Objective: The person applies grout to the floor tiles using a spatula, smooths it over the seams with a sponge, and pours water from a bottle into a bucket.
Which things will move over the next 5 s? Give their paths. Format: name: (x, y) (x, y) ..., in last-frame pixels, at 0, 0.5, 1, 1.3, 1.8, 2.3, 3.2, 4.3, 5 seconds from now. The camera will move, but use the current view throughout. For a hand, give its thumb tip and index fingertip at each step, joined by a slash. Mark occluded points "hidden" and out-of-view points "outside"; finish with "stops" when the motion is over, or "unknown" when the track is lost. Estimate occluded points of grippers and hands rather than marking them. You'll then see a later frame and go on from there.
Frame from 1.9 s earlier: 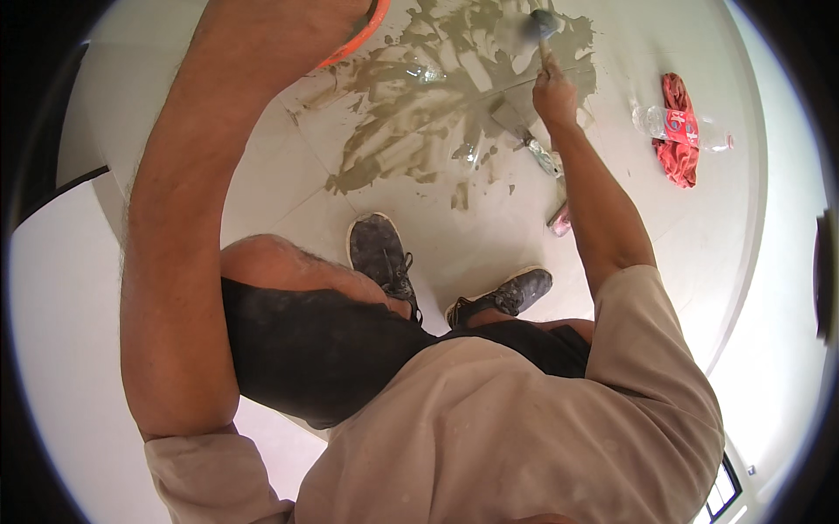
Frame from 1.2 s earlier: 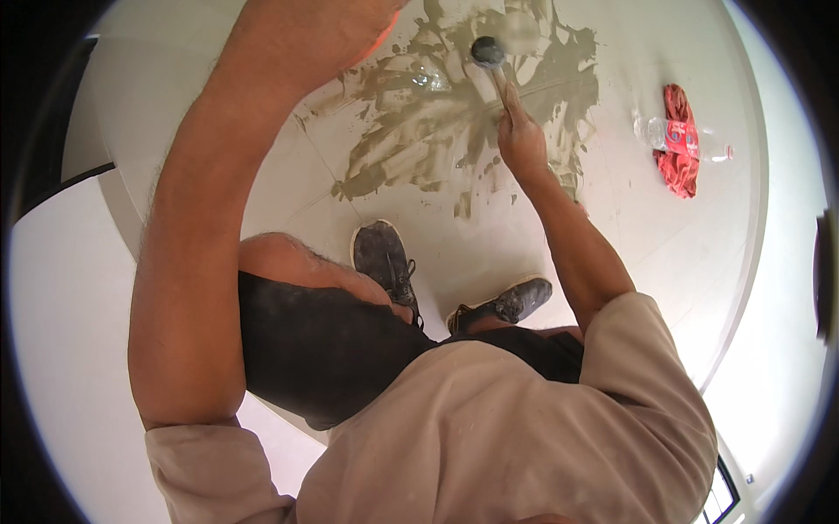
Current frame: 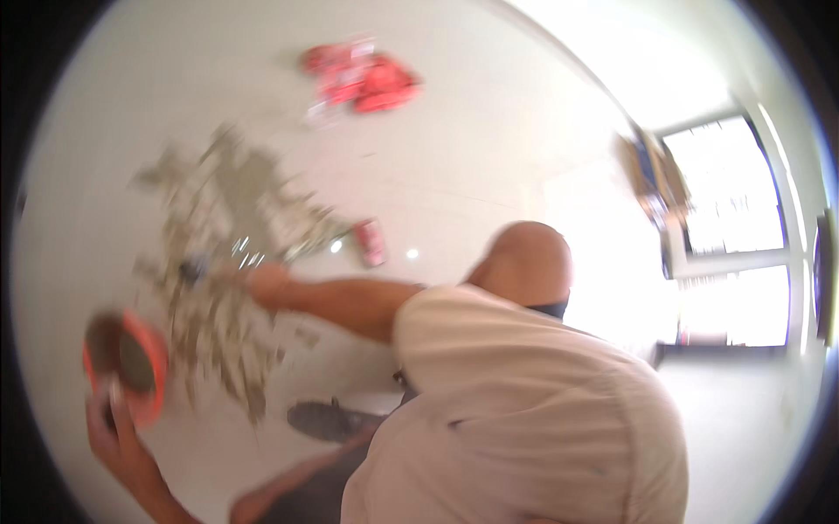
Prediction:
rubber mallet with wooden handle: (214, 271) (192, 273) (186, 284) (184, 281) (185, 282) (186, 281) (189, 283) (191, 285) (187, 279)
left hand: (113, 391)/(113, 387) (108, 361)/(109, 360) (108, 407)/(114, 409) (108, 395)/(115, 398) (114, 393)/(121, 400) (116, 385)/(120, 386) (112, 388)/(118, 391) (108, 393)/(111, 404) (95, 420)/(98, 417)
right hand: (255, 287)/(235, 273) (232, 287)/(203, 268) (227, 294)/(206, 278) (222, 293)/(202, 275) (220, 294)/(201, 275) (217, 289)/(198, 270) stops

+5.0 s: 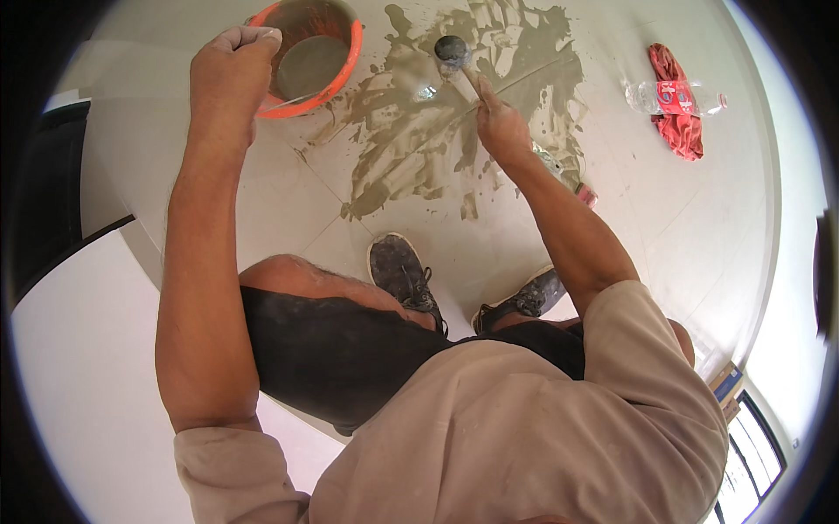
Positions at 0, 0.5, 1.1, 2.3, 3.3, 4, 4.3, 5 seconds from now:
rubber mallet with wooden handle: (463, 69) (467, 72) (463, 68) (470, 69) (463, 63) (546, 27) (528, 36) (530, 31)
right hand: (482, 105)/(483, 79) (484, 111)/(486, 84) (482, 105)/(482, 78) (484, 109)/(488, 75) (482, 105)/(484, 71) (540, 61)/(553, 38) (529, 68)/(537, 43) (526, 73)/(531, 46)

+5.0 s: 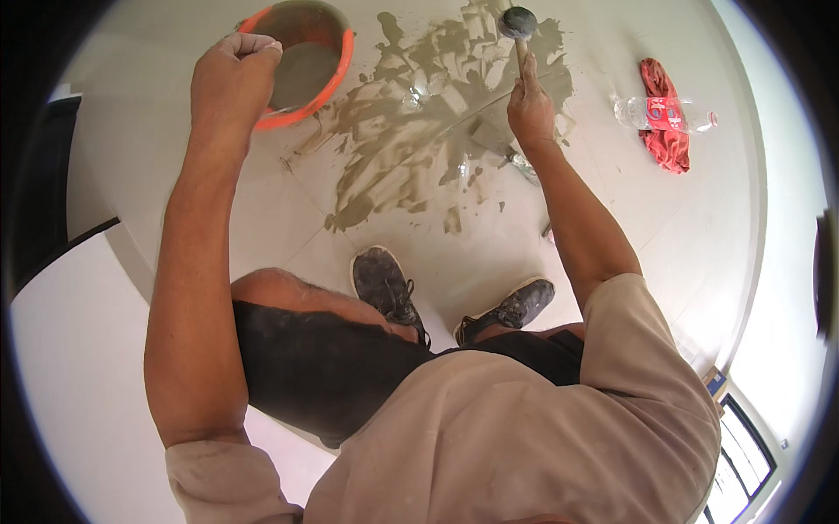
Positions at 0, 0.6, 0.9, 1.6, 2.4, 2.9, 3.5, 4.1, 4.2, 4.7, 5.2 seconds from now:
rubber mallet with wooden handle: (520, 43) (505, 55) (504, 50) (504, 55) (511, 45) (519, 43) (509, 53) (507, 47) (505, 60) (596, 170) (606, 190)
left hand: (276, 45)/(271, 50) (277, 43)/(271, 49) (274, 48)/(268, 52) (278, 45)/(272, 48) (279, 44)/(273, 47) (280, 41)/(274, 45) (276, 44)/(268, 47) (281, 39)/(274, 42) (288, 36)/(280, 40) (279, 30)/(275, 30) (333, 3)/(318, 8)
right hand: (514, 85)/(521, 58) (515, 79)/(523, 51) (513, 83)/(519, 56) (513, 79)/(518, 53) (516, 80)/(522, 51) (519, 80)/(528, 50) (510, 81)/(519, 55) (507, 88)/(513, 66) (511, 82)/(518, 65) (593, 191)/(593, 198) (514, 181)/(507, 149)

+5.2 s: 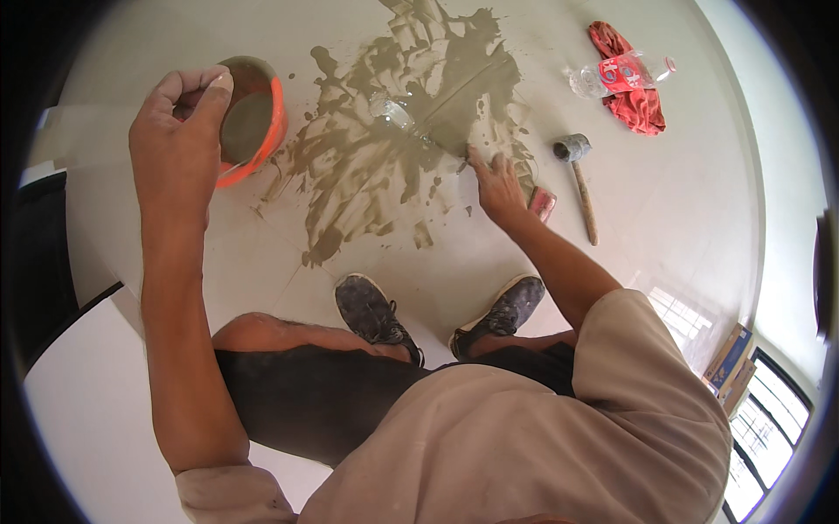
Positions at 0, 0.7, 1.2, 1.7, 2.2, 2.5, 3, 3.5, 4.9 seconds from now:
metal putty knife: (467, 152) (449, 191) (477, 165) (503, 145) (508, 100) (523, 15) (485, 16) (449, 53) (424, 9)
small red handheld object: hidden (174, 121) (179, 118) (171, 126) (173, 133) (159, 144) (138, 188) (164, 137) (158, 145)
left hand: (224, 78)/(221, 82) (219, 74)/(213, 75) (223, 74)/(217, 77) (210, 81)/(209, 83) (214, 89)/(210, 89) (200, 102)/(200, 105) (169, 151)/(166, 163) (206, 102)/(199, 114) (198, 100)/(198, 105)
right hand: (481, 184)/(467, 153) (457, 217)/(452, 191) (482, 193)/(483, 169) (510, 168)/(508, 153) (519, 114)/(523, 99) (545, 25)/(532, 12) (496, 17)/(493, 13) (456, 47)/(452, 47) (443, 18)/(441, 19)

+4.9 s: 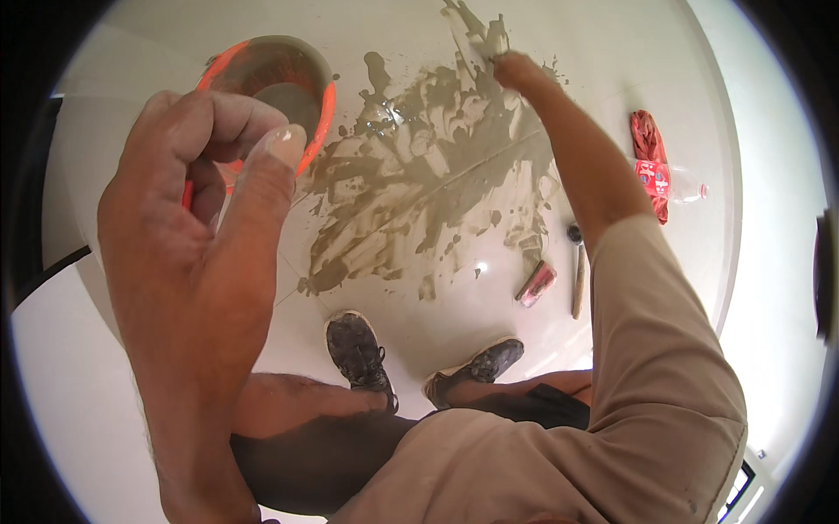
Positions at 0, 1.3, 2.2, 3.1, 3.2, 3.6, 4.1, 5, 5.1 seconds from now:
metal putty knife: (486, 55) (465, 128) (413, 162) (405, 204) (361, 255) (400, 221) (453, 180) (481, 188) (489, 215)
left hand: (268, 142)/(259, 143) (297, 141)/(277, 131) (233, 130)/(217, 166) (194, 181)/(196, 195) (236, 127)/(230, 149) (249, 121)/(254, 139) (303, 83)/(289, 109) (327, 128)/(297, 124) (316, 131)/(295, 127)
right hand: (497, 67)/(491, 65) (474, 141)/(467, 133) (437, 177)/(411, 164) (426, 217)/(397, 212) (385, 261)/(360, 258) (426, 230)/(395, 224) (470, 187)/(450, 177) (486, 209)/(487, 190) (486, 237)/(490, 217)

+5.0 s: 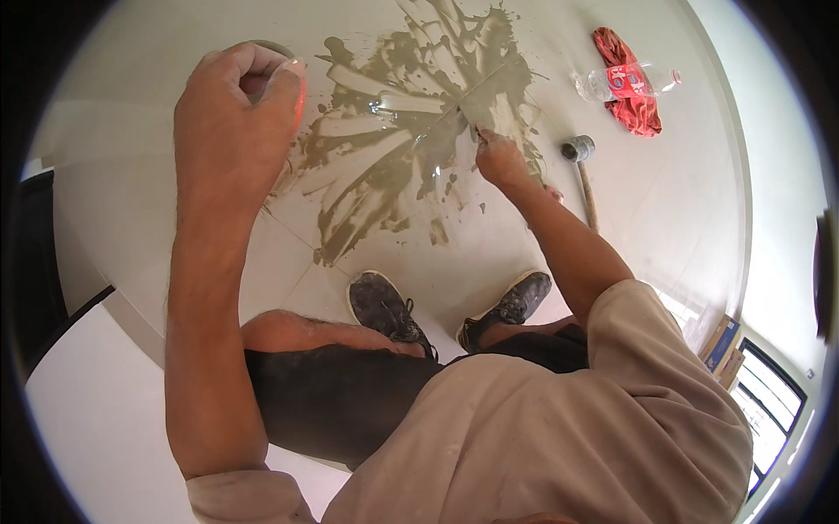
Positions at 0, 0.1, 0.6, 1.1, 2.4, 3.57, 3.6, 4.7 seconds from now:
metal putty knife: (473, 127) (488, 150) (493, 154) (517, 151) (549, 37) (540, 48) (540, 51) (467, 58)
left hand: (295, 62)/(275, 73) (288, 67)/(274, 76) (296, 65)/(283, 76) (266, 74)/(250, 81) (230, 98)/(221, 116) (231, 113)/(222, 126) (232, 112)/(223, 126) (251, 100)/(240, 105)
right hand: (483, 144)/(480, 128) (490, 171)/(490, 152) (497, 172)/(494, 159) (520, 169)/(520, 151) (558, 34)/(552, 32) (544, 39)/(538, 39) (546, 43)/(541, 44) (476, 49)/(469, 51)

